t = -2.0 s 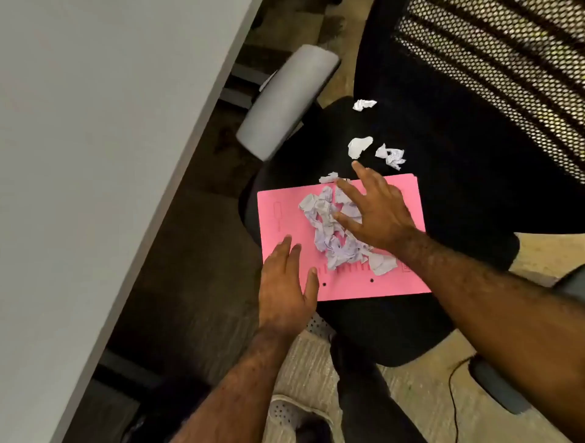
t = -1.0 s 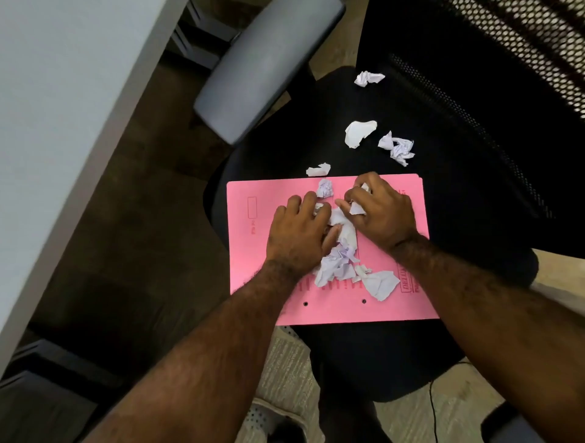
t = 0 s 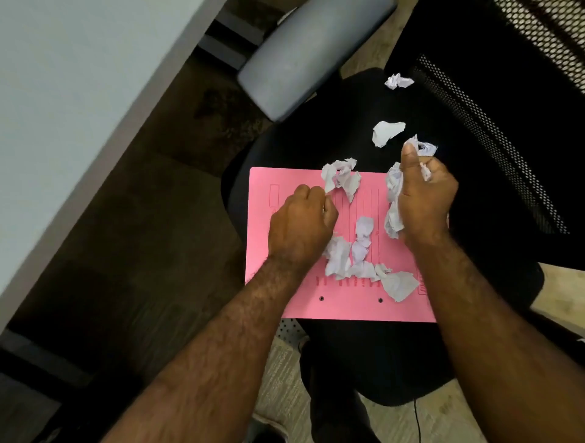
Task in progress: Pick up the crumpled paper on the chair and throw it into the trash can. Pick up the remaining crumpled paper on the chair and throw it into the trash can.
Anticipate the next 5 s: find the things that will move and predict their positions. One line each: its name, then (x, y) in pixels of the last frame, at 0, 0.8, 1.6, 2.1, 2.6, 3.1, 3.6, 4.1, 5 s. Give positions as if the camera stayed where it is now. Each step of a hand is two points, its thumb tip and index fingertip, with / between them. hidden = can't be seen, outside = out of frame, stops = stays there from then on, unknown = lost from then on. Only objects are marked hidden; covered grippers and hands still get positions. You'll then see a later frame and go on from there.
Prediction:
large bunch of crumpled paper: (398, 192) (392, 197) (225, 261) outside outside hidden hidden hidden hidden
bunch of crumpled paper: hidden hidden (193, 311) outside outside hidden hidden hidden hidden
left hand: (326, 195)/(318, 200) (349, 223)/(336, 239) (173, 275)/(187, 302) outside outside outside outside outside (346, 224)/(328, 161)
right hand: (411, 144)/(402, 162) (404, 148)/(398, 166) (216, 199)/(215, 229) outside outside outside outside outside/(84, 426) (334, 287)/(391, 235)

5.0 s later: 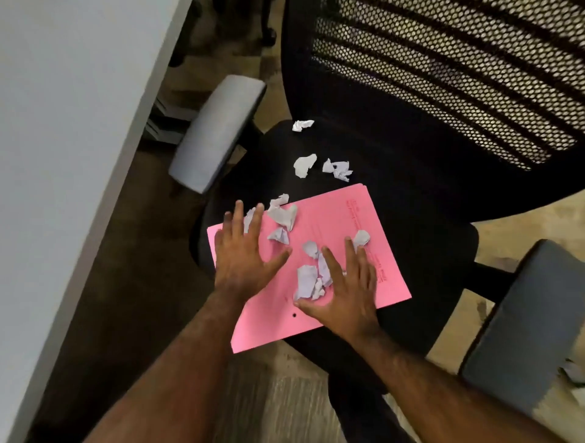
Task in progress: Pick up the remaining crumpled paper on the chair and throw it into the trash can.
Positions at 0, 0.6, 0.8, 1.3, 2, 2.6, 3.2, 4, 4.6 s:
bunch of crumpled paper scraps: (279, 218) (286, 215) (289, 210) (240, 273) (146, 392) outside hidden hidden hidden
bunch of crumpled paper scraps: (317, 272) (314, 260) (308, 255) (303, 252) (187, 361) outside outside hidden hidden
left hand: (287, 247)/(257, 205) (295, 228)/(282, 209) (298, 216)/(283, 196) (285, 205)/(280, 214) (141, 374)/(153, 383) outside outside outside outside
right hand: (294, 300)/(327, 243) (298, 270)/(315, 228) (296, 267)/(299, 241) (300, 251)/(308, 244) (170, 362)/(164, 347) outside outside outside outside

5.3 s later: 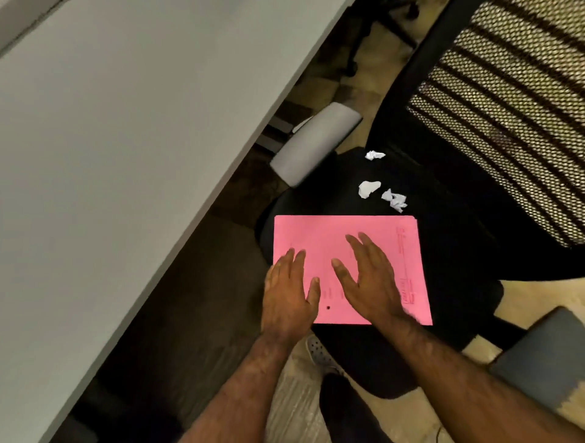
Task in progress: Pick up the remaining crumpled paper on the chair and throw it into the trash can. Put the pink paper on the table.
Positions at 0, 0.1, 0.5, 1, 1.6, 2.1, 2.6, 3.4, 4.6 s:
small crumpled white paper: (375, 155) (375, 155) (375, 155) (387, 164) hidden hidden hidden hidden hidden
flat crumpled white paper: (368, 189) (368, 189) (368, 189) (382, 173) hidden hidden hidden hidden hidden
crumpled lavender-white paper: (395, 199) (395, 199) (395, 199) (392, 192) (341, 227) (282, 267) outside hidden hidden
left hand: (317, 275)/(300, 250) (338, 255)/(322, 228) (378, 206)/(369, 172) (388, 174)/(383, 164) (363, 153)/(352, 174) (248, 265)/(257, 287) outside outside (247, 358)/(241, 341)
right hand: (336, 261)/(349, 236) (356, 244)/(373, 222) (381, 208)/(398, 181) (387, 187)/(395, 190) (377, 170)/(384, 178) (268, 250)/(277, 269) outside outside (251, 346)/(252, 348)

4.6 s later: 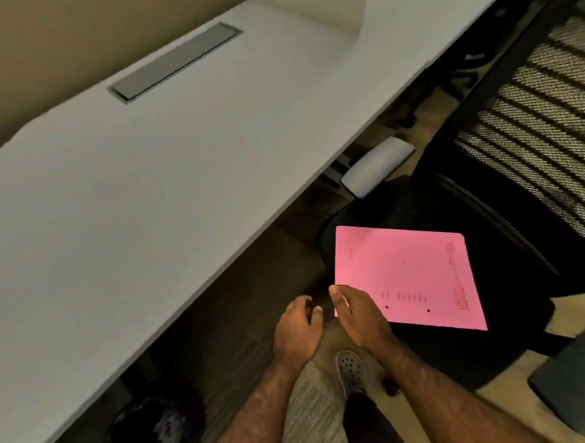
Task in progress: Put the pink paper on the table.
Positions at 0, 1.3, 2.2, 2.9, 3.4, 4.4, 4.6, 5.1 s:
pink paper folder: (406, 275) (427, 289) (220, 266) (75, 206) (89, 150) (91, 132) (84, 126) (87, 129)
left hand: (319, 306)/(312, 296) (344, 295)/(345, 281) (163, 324)/(140, 282) outside (39, 173)/(25, 163) (61, 152)/(44, 157) (53, 154)/(32, 157) (30, 169)/(21, 166)
right hand: (331, 288)/(325, 298) (513, 334)/(501, 338) (304, 344)/(309, 315) (155, 216)/(154, 183) (153, 137)/(142, 120) (115, 124)/(134, 115) (106, 128)/(128, 114) (102, 139)/(117, 127)

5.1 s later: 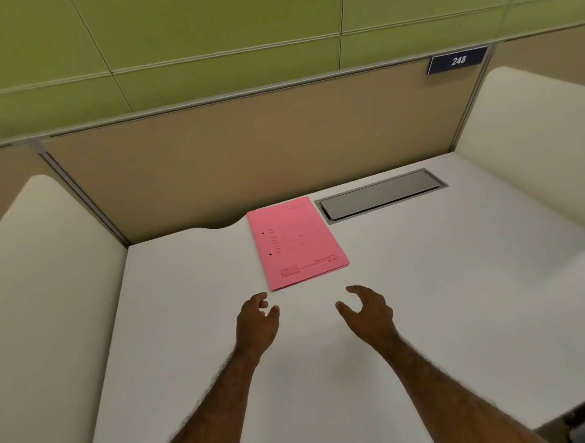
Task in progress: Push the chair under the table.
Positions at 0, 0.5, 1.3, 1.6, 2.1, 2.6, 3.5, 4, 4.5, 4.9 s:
left hand: (276, 307)/(267, 295) outside outside unknown
right hand: (338, 302)/(348, 288) outside outside unknown

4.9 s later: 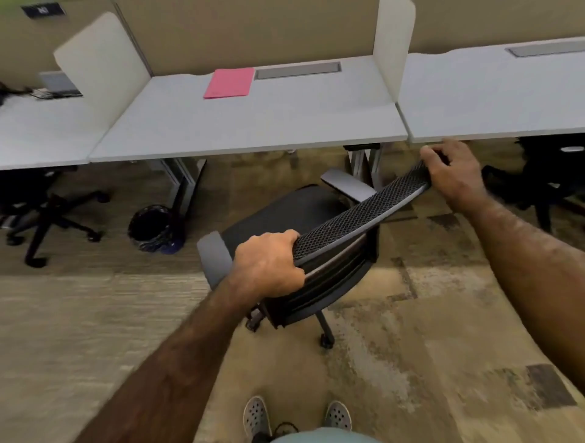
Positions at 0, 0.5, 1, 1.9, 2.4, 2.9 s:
black mesh office chair: (315, 256) (299, 263) (278, 258) (249, 228) (242, 200) (239, 182)
left hand: (305, 265)/(305, 237) (190, 209)/(201, 248) (141, 198)/(159, 227) (106, 142)/(110, 142) (121, 108)/(119, 108) (132, 92)/(131, 97)
right hand: (424, 149)/(424, 154) (398, 145)/(373, 173) (340, 147)/(326, 172) (276, 115)/(291, 113) (253, 90)/(272, 94) (244, 76)/(259, 80)

